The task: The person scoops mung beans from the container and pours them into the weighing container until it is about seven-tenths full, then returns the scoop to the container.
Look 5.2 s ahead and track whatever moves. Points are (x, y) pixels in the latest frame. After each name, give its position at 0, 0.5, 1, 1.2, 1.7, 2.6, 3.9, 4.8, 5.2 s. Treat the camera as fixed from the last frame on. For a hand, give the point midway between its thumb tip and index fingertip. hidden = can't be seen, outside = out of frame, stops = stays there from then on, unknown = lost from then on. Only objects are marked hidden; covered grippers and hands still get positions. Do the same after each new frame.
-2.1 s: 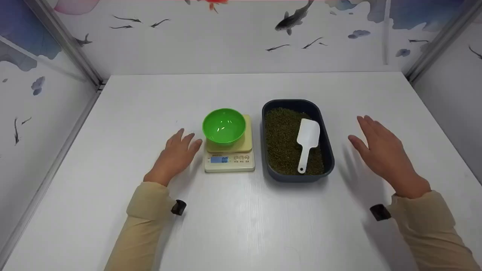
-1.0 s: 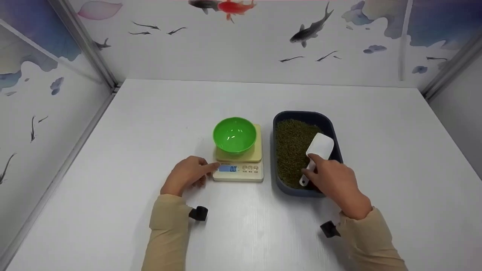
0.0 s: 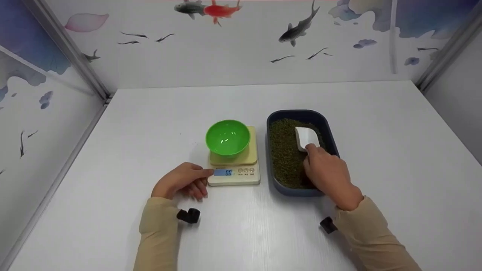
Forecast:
white plastic scoop: (308, 142) (300, 142) (307, 141) (308, 146) (320, 158) (315, 164) (298, 161) (293, 157) (292, 158)
right hand: (311, 154) (309, 145) (320, 143) (323, 150) (333, 158) (327, 168) (312, 172) (303, 172) (303, 173)

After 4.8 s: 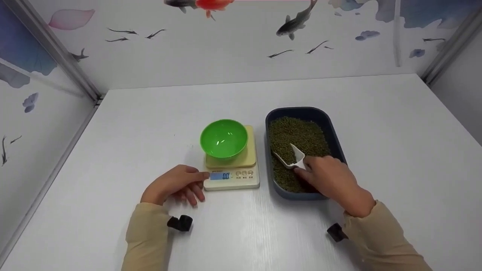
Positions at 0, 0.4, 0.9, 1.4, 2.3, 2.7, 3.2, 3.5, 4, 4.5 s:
white plastic scoop: (294, 158) (294, 158) (293, 159) (296, 158) (304, 148) (305, 143) stops
right hand: (306, 174) (306, 175) (306, 176) (312, 173) (322, 167) (322, 164) stops

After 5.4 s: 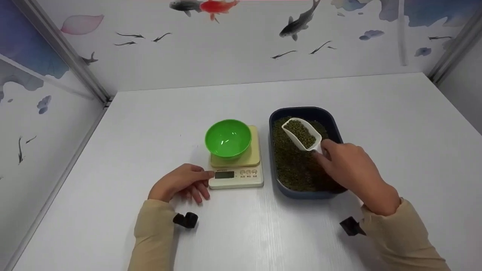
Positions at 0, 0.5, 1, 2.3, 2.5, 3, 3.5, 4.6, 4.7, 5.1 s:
white plastic scoop: (305, 136) (296, 133) (264, 128) (240, 127) stops
right hand: (325, 159) (317, 156) (286, 148) (267, 140) (267, 141) (266, 142) (266, 141) (260, 135) stops

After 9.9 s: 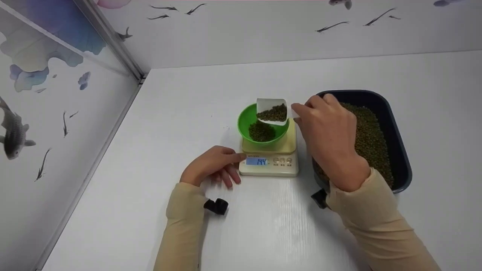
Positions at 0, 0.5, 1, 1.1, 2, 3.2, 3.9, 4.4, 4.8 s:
right hand: (299, 115) (297, 116) (297, 114) (297, 115) (294, 117) (293, 114) (293, 111) (290, 112) (289, 116)

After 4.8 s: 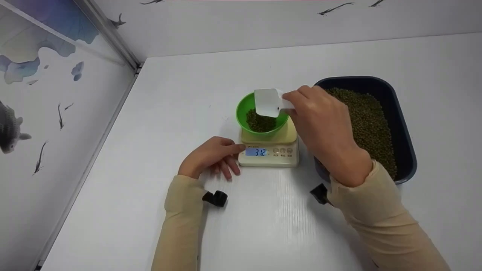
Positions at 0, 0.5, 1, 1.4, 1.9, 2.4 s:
white plastic scoop: (270, 103) (271, 96) (268, 94) (270, 93) (270, 101) (281, 92)
right hand: (290, 105) (292, 99) (290, 102) (285, 101) (286, 102) (300, 97)

